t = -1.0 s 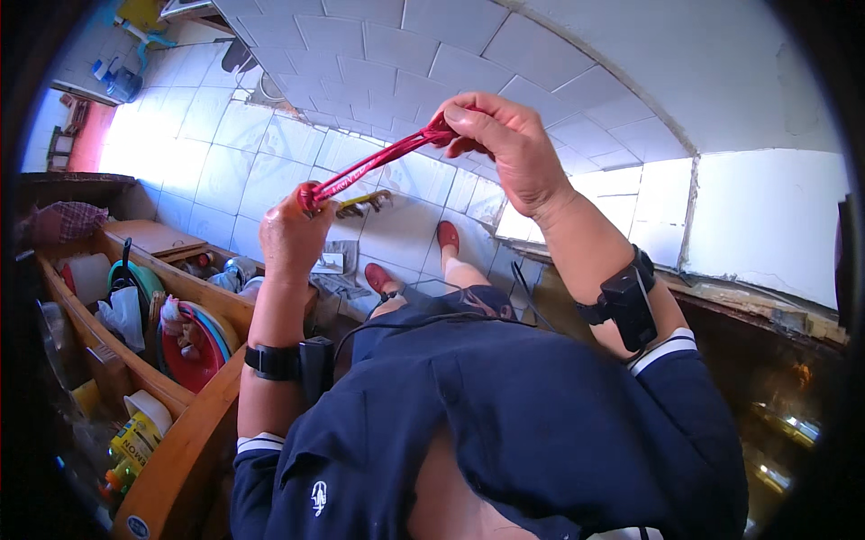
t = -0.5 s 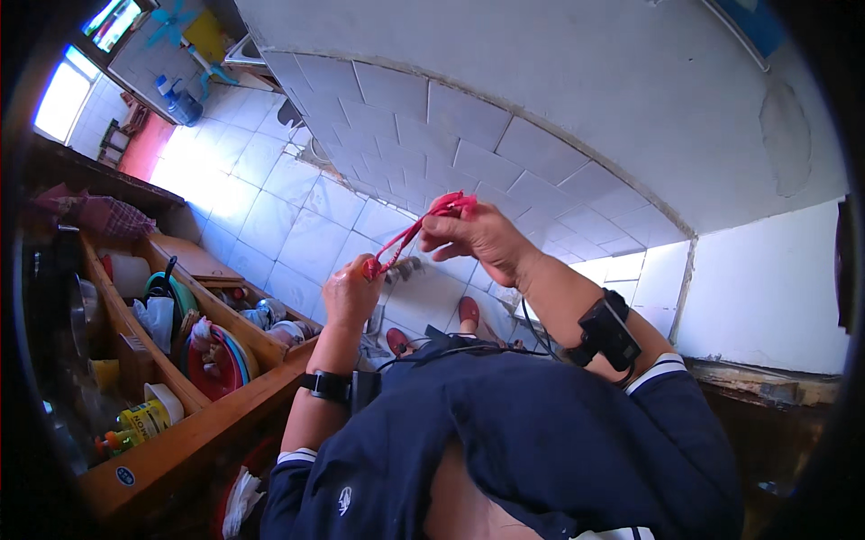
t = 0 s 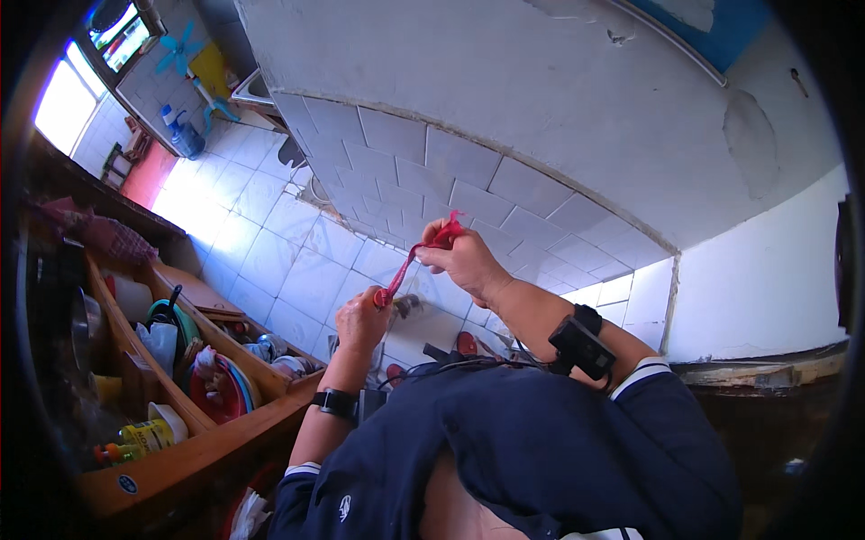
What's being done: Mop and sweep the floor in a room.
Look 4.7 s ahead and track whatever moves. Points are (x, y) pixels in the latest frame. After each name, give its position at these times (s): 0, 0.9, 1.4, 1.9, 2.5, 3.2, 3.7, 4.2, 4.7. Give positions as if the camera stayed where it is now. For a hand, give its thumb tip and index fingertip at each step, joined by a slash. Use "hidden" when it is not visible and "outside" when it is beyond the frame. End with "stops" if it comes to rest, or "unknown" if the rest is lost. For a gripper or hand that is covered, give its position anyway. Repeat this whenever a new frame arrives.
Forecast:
yellow broom with red hanging loop: (399, 304) (390, 310) (391, 308) (393, 304) (519, 250) (632, 238) (595, 214) stops
flat mop with gray cloth: (366, 366) (366, 366) (366, 366) (366, 366) (366, 366) (366, 366) (396, 384) (420, 402) (493, 431)
left hand: (388, 304)/(380, 295) (376, 309)/(369, 300) (377, 306)/(369, 297) (379, 297)/(374, 291) (339, 306)/(334, 298) (374, 314)/(369, 308) (453, 410)/(436, 385) (383, 510)/(362, 505) (376, 514)/(350, 510)
right hand: (423, 248)/(422, 247) (425, 247)/(409, 250) (416, 256)/(407, 245) (429, 257)/(418, 241) (719, 87)/(723, 68) unknown

